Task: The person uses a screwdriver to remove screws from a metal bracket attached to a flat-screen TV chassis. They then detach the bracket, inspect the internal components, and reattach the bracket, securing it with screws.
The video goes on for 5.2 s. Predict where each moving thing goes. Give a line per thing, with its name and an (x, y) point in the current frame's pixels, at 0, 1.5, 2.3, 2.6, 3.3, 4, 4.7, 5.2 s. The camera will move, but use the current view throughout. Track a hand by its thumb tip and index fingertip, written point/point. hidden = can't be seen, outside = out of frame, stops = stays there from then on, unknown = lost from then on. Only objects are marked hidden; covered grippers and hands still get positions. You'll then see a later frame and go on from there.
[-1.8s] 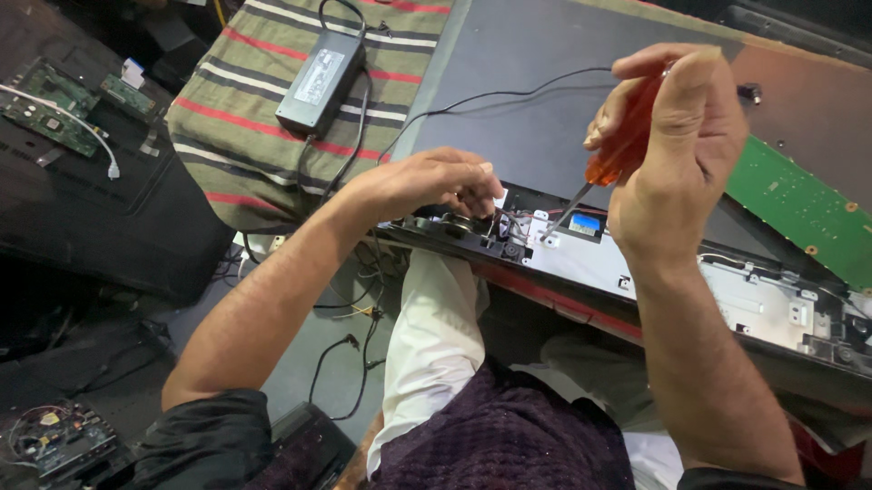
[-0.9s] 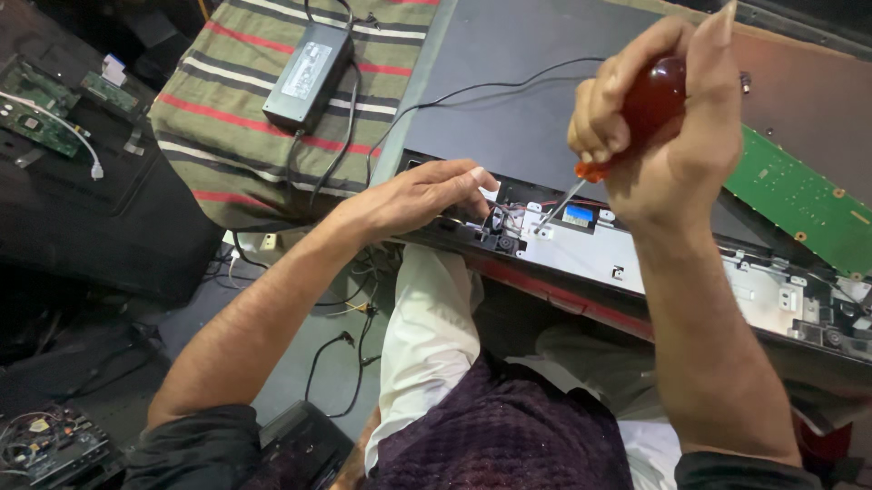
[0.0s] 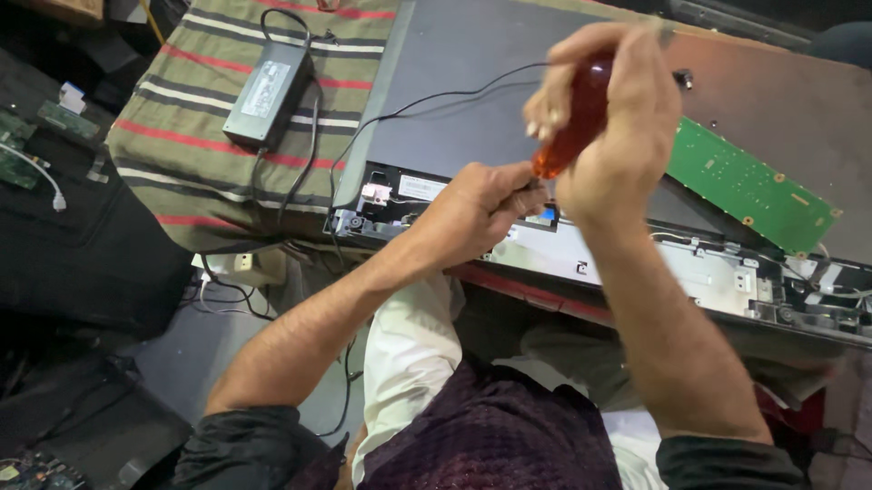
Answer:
orange-handled screwdriver: (552, 157) (553, 165) (550, 167) (552, 167) (553, 166) (539, 154) (559, 146) (602, 85)
left hand: (543, 195)/(543, 188) (548, 198)/(527, 192) (552, 200)/(533, 195) (556, 200)/(546, 191) (558, 202)/(549, 189) (530, 210)/(525, 192) (505, 230)/(497, 222) (501, 224)/(498, 217)
right hand: (645, 47)/(568, 80) (562, 129)/(576, 103) (589, 147)/(613, 109) (588, 151)/(597, 100) (592, 151)/(593, 116) (521, 172)/(535, 162) (544, 172)/(535, 165) (586, 113)/(583, 116)

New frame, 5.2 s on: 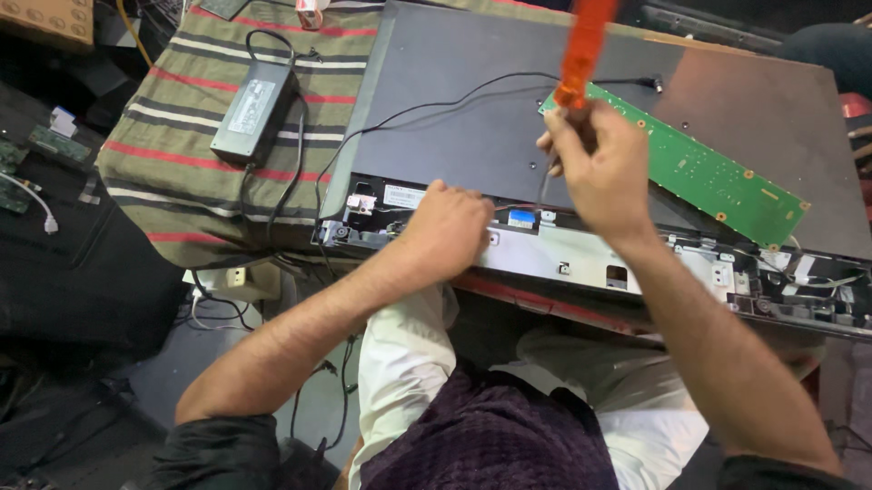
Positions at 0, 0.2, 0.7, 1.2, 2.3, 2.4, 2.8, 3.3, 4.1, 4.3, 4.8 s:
orange-handled screwdriver: (571, 93) (529, 104) (530, 124) stops
left hand: (479, 228)/(477, 221) (467, 162)/(457, 160) (480, 172)/(465, 162) (503, 242)/(484, 220) (495, 198)/(482, 202) (500, 197)/(489, 200) (510, 194)/(504, 185) (493, 201)/(487, 190) (434, 240)/(433, 235) (455, 226)/(450, 226) (493, 200)/(488, 195)
right hand: (549, 119)/(548, 121) (527, 121)/(536, 114) (653, 172)/(663, 175) (765, 258)/(765, 258) (736, 244)/(752, 258) (742, 243)/(753, 255) (736, 233)/(745, 247) (726, 223)/(730, 228) (750, 234)/(744, 245) stops

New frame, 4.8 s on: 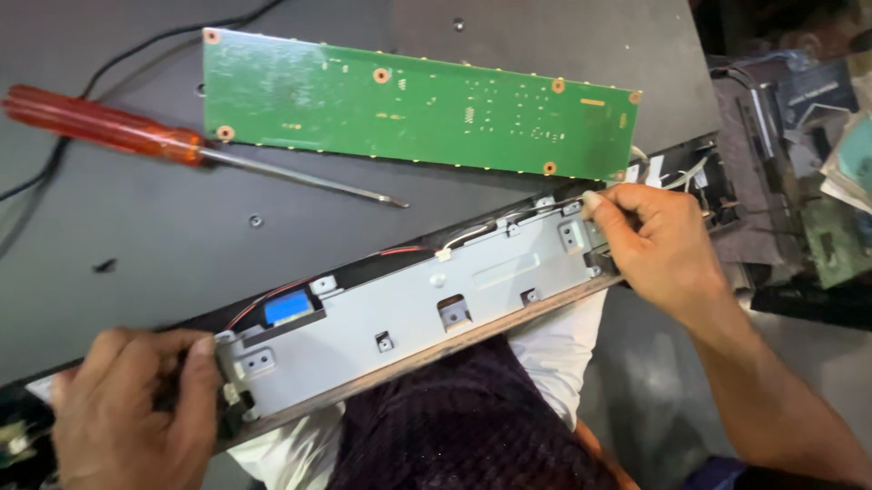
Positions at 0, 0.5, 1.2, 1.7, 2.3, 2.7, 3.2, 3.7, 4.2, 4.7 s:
left hand: (206, 352)/(195, 345) (217, 347)/(200, 350) (220, 357)/(201, 363) (208, 370)/(188, 375) (163, 391)/(150, 401) (158, 395)/(142, 406) (143, 400)/(135, 411) (121, 416)/(115, 421) outside/(134, 475) outside
right hand: (594, 205)/(589, 214) (591, 208)/(593, 213) (570, 214)/(601, 227) (539, 251)/(563, 240) (430, 269)/(442, 258) (406, 350)/(365, 318) (361, 365)/(340, 318) (344, 362)/(332, 323) (290, 459)/(246, 443) (214, 421)/(203, 389)

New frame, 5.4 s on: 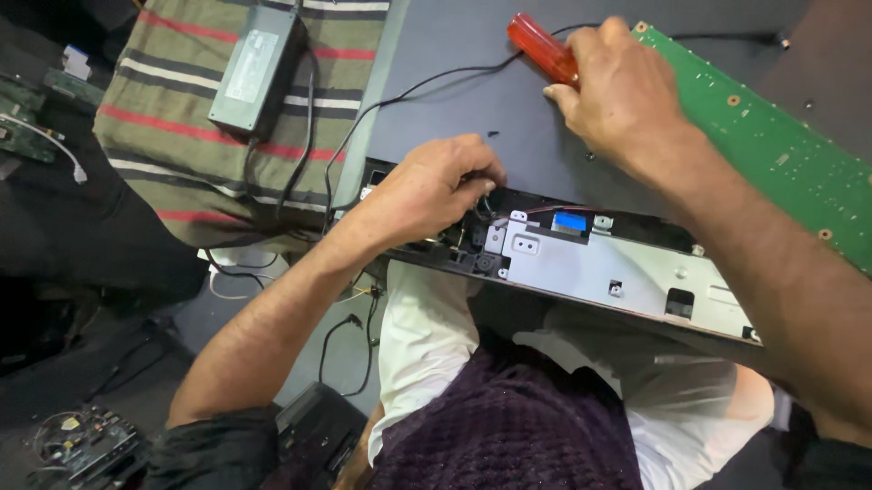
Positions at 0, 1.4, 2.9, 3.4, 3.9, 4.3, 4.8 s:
orange-handled screwdriver: (579, 82) (653, 153) (578, 75) (626, 75) outside outside outside
left hand: (490, 185)/(495, 179) (459, 191)/(459, 190) (489, 220)/(491, 214) (492, 208)/(499, 208) (498, 214)/(517, 198) (502, 215)/(541, 205) (643, 240)/(670, 218)
right hand: (553, 96)/(578, 62) (620, 128)/(622, 116) (556, 28)/(567, 55) (645, 27)/(643, 31) outside outside outside

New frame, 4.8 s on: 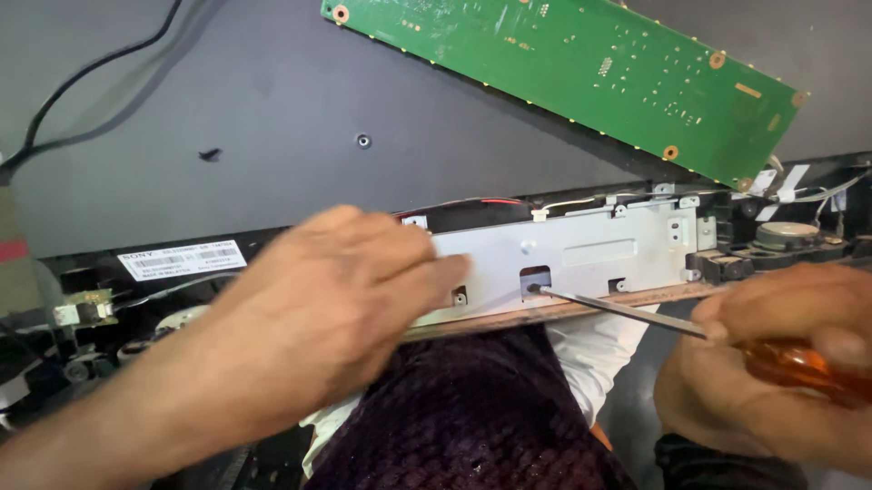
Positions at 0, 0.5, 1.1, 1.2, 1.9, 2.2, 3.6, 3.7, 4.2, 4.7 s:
orange-handled screwdriver: (747, 351) (720, 337) (702, 359) (691, 376) (693, 372) (696, 365) (702, 362) (700, 353) (692, 358) (694, 337)
left hand: (419, 319)/(449, 268) (499, 333)/(528, 309) (578, 353)/(609, 340) (588, 361)/(597, 349) (617, 398)/(612, 378) (641, 404)/(607, 368) (613, 394)/(573, 355) (613, 393)/(590, 358) (580, 384)/(587, 363) (575, 373)/(575, 353)
right hand: (752, 357)/(749, 354) (688, 298)/(705, 353) outside outside outside outside (715, 477)/outside (686, 433)/(794, 324) (613, 382)/(616, 372) (637, 390)/(620, 352)

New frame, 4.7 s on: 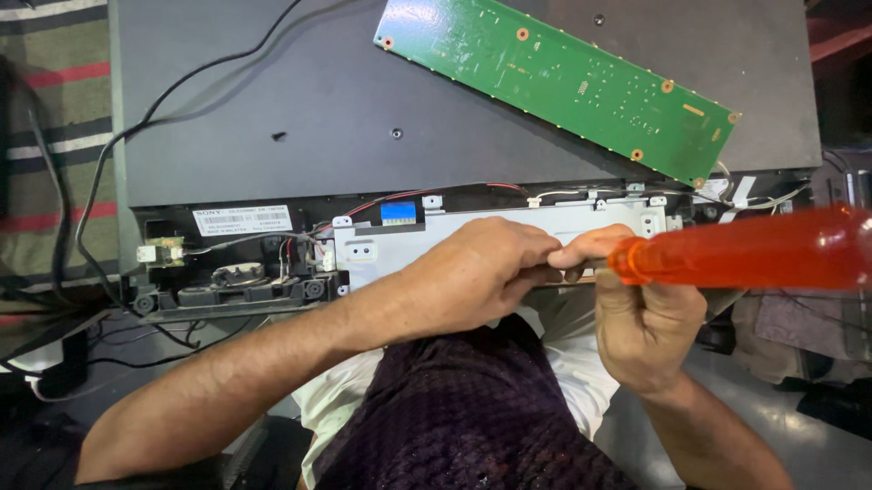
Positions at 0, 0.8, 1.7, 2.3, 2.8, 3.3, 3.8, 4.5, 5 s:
orange-handled screwdriver: (647, 261) (671, 263) (409, 103) (352, 103) stops
long silver metal bracket: (512, 240) (512, 240) (512, 240) (512, 240) (501, 238) (498, 240) (504, 238) (531, 215) (539, 179)
left hand: (555, 283)/(555, 268) (531, 277)/(541, 258) (137, 333)/(126, 323) (208, 325)/(197, 308) (330, 292)/(310, 252) (351, 296)/(327, 251) (350, 286)/(323, 241) (323, 274)/(325, 249) (335, 209)/(327, 196)
right hand: (596, 271)/(586, 253) (615, 271)/(604, 260) (391, 162)/(398, 142) (342, 140)/(352, 113) (713, 229)/(711, 226) (687, 227)/(688, 222) (680, 220)/(680, 223) (729, 195)/(697, 213) (801, 189)/(758, 204)

